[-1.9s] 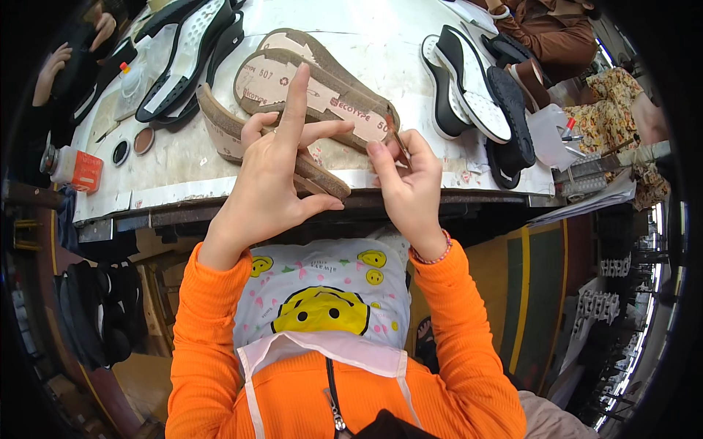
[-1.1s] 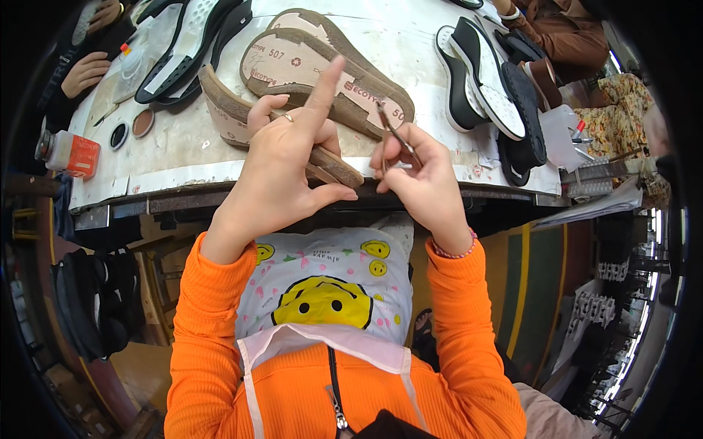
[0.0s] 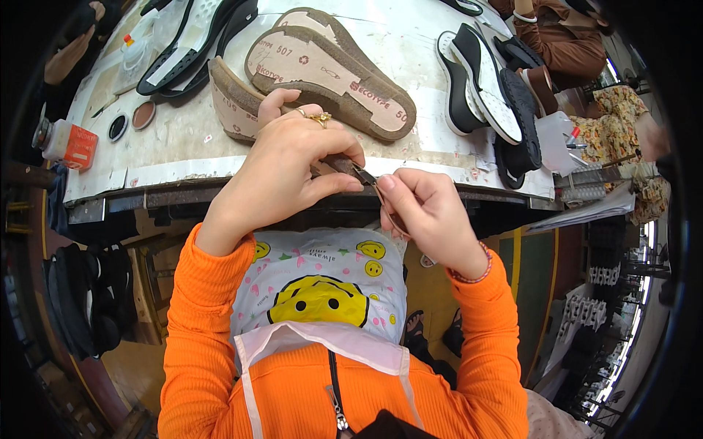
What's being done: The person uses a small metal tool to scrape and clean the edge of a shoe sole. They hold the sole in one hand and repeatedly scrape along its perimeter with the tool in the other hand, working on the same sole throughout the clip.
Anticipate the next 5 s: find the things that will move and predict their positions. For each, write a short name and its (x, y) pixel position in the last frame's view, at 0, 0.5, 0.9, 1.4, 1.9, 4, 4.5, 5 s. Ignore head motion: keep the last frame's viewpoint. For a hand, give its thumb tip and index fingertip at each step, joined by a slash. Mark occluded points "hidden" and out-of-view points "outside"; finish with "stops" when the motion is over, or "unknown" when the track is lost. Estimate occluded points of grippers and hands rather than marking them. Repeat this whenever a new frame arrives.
brown shoe sole with tan footbed: (277, 130) (277, 129) (277, 129) (278, 130) (277, 127) (403, 36) stops
brown shoe sole with printed underside: (328, 81) (328, 81) (328, 81) (328, 81) (328, 81) (341, 187) (239, 220) (235, 257)
small metal nippers: (379, 191) (385, 194) (380, 192) (435, 164) (418, 140) (453, 133) (392, 229) (346, 266)
left hand: (357, 188)/(348, 163) (356, 187)/(352, 163) (358, 186)/(350, 164) (350, 190)/(365, 139) (339, 182)/(346, 148) (300, 212)/(305, 154) (176, 254)/(176, 169) (220, 277)/(190, 214)
right hand: (382, 188)/(393, 215) (401, 187)/(398, 219) (389, 182)/(389, 217) (434, 162)/(425, 176) (391, 160)/(403, 157) (440, 133)/(438, 144) (335, 273)/(385, 250) (312, 296)/(341, 283)

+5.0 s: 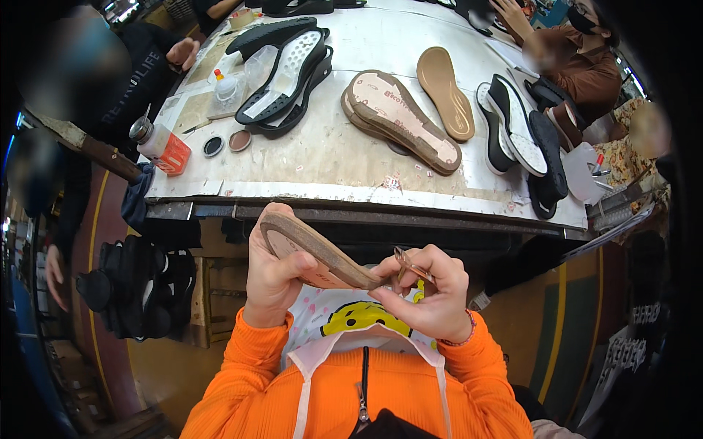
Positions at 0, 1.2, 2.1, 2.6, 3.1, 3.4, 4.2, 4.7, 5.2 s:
brown shoe sole with printed underside: (321, 255) (317, 261) (323, 263) (328, 263) (333, 257) (333, 266) (329, 264) (330, 261) (335, 270)
small metal nippers: (406, 267) (367, 295) (383, 290) (383, 291) (477, 230) (421, 230) (382, 293) (375, 279) (375, 246)
left hand: (312, 262)/(291, 216) (311, 270)/(280, 228) (309, 262)/(287, 235) (322, 276)/(289, 238) (324, 256)/(289, 233) (332, 276)/(302, 242) (324, 271)/(294, 238) (331, 271)/(294, 243) (333, 276)/(304, 247)
right hand: (378, 291)/(402, 279) (381, 280)/(378, 316) (401, 269)/(397, 302) (390, 280)/(401, 318) (473, 237)/(449, 253) (389, 272)/(408, 259) (393, 282)/(395, 316) (387, 282)/(392, 301) (370, 273)/(387, 270)

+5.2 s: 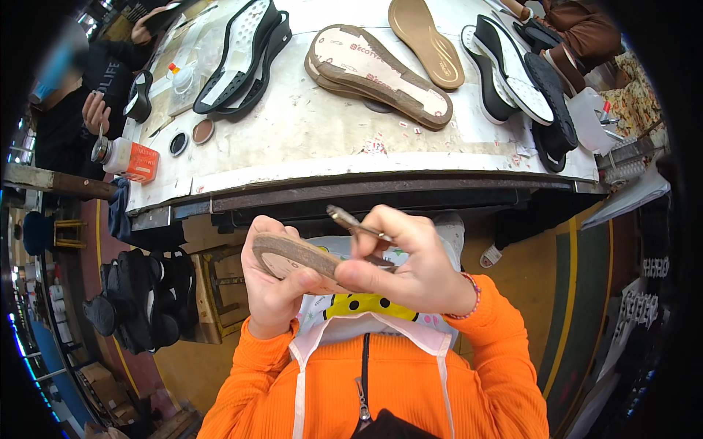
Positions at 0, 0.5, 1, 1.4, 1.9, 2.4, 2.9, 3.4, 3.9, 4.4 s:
brown shoe sole with printed underside: (314, 263) (300, 257) (300, 260) (300, 256) (307, 259) (315, 267) (319, 272) (316, 261) (318, 267) (322, 272)
small metal nippers: (359, 226) (370, 279) (366, 284) (438, 206) (383, 204) (376, 286) (375, 290) (363, 264) (374, 284) (377, 288)
left hand: (312, 270)/(280, 239) (288, 264)/(260, 230) (296, 275)/(258, 237) (297, 267)/(261, 233) (311, 272)/(281, 232) (329, 289)/(306, 246) (335, 296)/(312, 259) (341, 277)/(310, 241) (334, 288)/(303, 245) (345, 303)/(308, 254)
right hand: (356, 259)/(376, 252) (378, 267)/(385, 303) (372, 272)/(390, 307) (449, 210)/(439, 235) (366, 251)/(383, 235) (384, 271)/(392, 306) (378, 275)/(391, 309) (371, 267)/(381, 281) (384, 274)/(393, 306) (384, 276)/(399, 309)

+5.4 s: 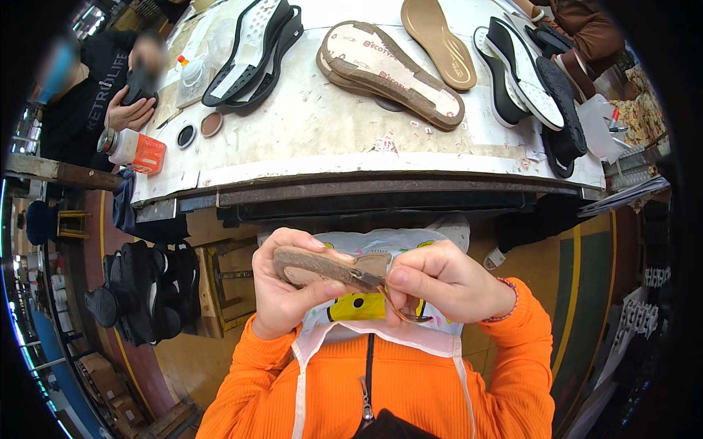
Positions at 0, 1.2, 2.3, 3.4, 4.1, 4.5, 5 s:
small metal nippers: (382, 285) (365, 222) (382, 294) (360, 228) (383, 285) (384, 286) (392, 233)
left hand: (341, 290)/(314, 247) (343, 294)/(315, 246) (343, 299)/(316, 266) (338, 298)/(313, 254) (336, 286)/(310, 245) (341, 291)/(314, 251) (347, 279)/(322, 239)
right hand: (393, 275)/(398, 309) (363, 257)/(381, 248) (391, 282)/(403, 316) (359, 269)/(373, 257) (395, 275)/(404, 311) (390, 277)/(404, 312) (411, 244)/(417, 264)

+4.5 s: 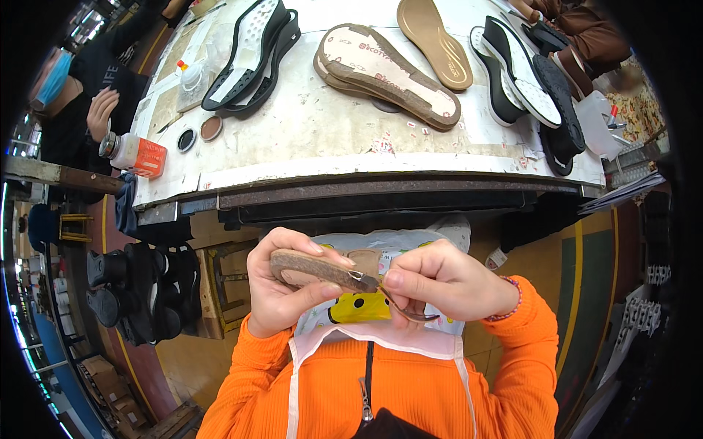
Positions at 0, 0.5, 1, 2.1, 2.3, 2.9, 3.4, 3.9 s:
small metal nippers: (381, 285) (389, 233) (388, 230) (368, 286) (369, 263) (375, 291) (361, 267) (378, 289)
left hand: (339, 291)/(312, 251) (344, 278)/(319, 239) (347, 295)/(337, 254) (353, 295)/(343, 269) (349, 289)/(338, 261) (349, 300)/(341, 271) (351, 288)/(340, 260) (355, 300)/(345, 271)
right hand: (387, 277)/(402, 311) (407, 243)/(414, 263) (387, 246)/(394, 263) (387, 291)/(404, 299) (392, 264)/(409, 265) (386, 280)/(400, 313) (376, 268)/(398, 269) (389, 281)/(405, 313)

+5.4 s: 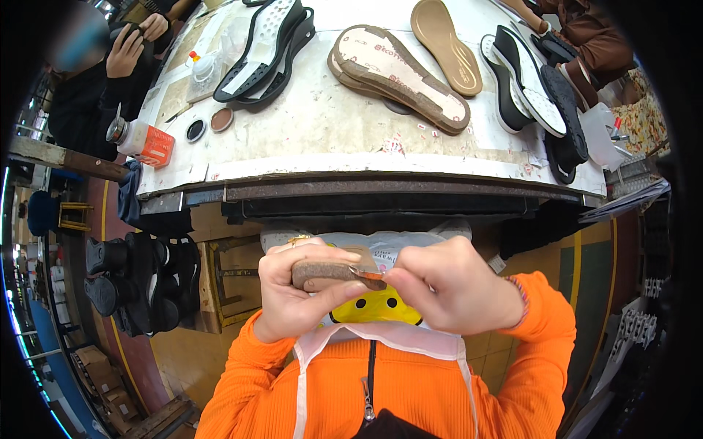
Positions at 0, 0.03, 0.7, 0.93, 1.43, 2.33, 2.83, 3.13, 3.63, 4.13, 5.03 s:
small metal nippers: (372, 275) (370, 270) (378, 207) (389, 266) (386, 282) (386, 281) (379, 278) (379, 239) (373, 217) (411, 275) (382, 272)
left hand: (362, 291)/(356, 264) (361, 284)/(354, 258) (364, 292)/(357, 264) (361, 291)/(356, 261) (363, 293)/(359, 265) (359, 294)/(351, 264) (360, 293)/(354, 266) (361, 274)/(352, 249) (363, 290)/(353, 263) (367, 292)/(369, 263) (372, 286)/(371, 259)
right hand: (393, 276)/(410, 295) (391, 270)/(405, 284) (371, 245)/(396, 247) (400, 256)/(415, 292) (395, 272)/(410, 307) (394, 273)/(407, 308) (391, 277)/(413, 303) (395, 240)/(415, 247) (372, 262)/(391, 253) (424, 266)/(427, 308) (393, 282)/(418, 286)

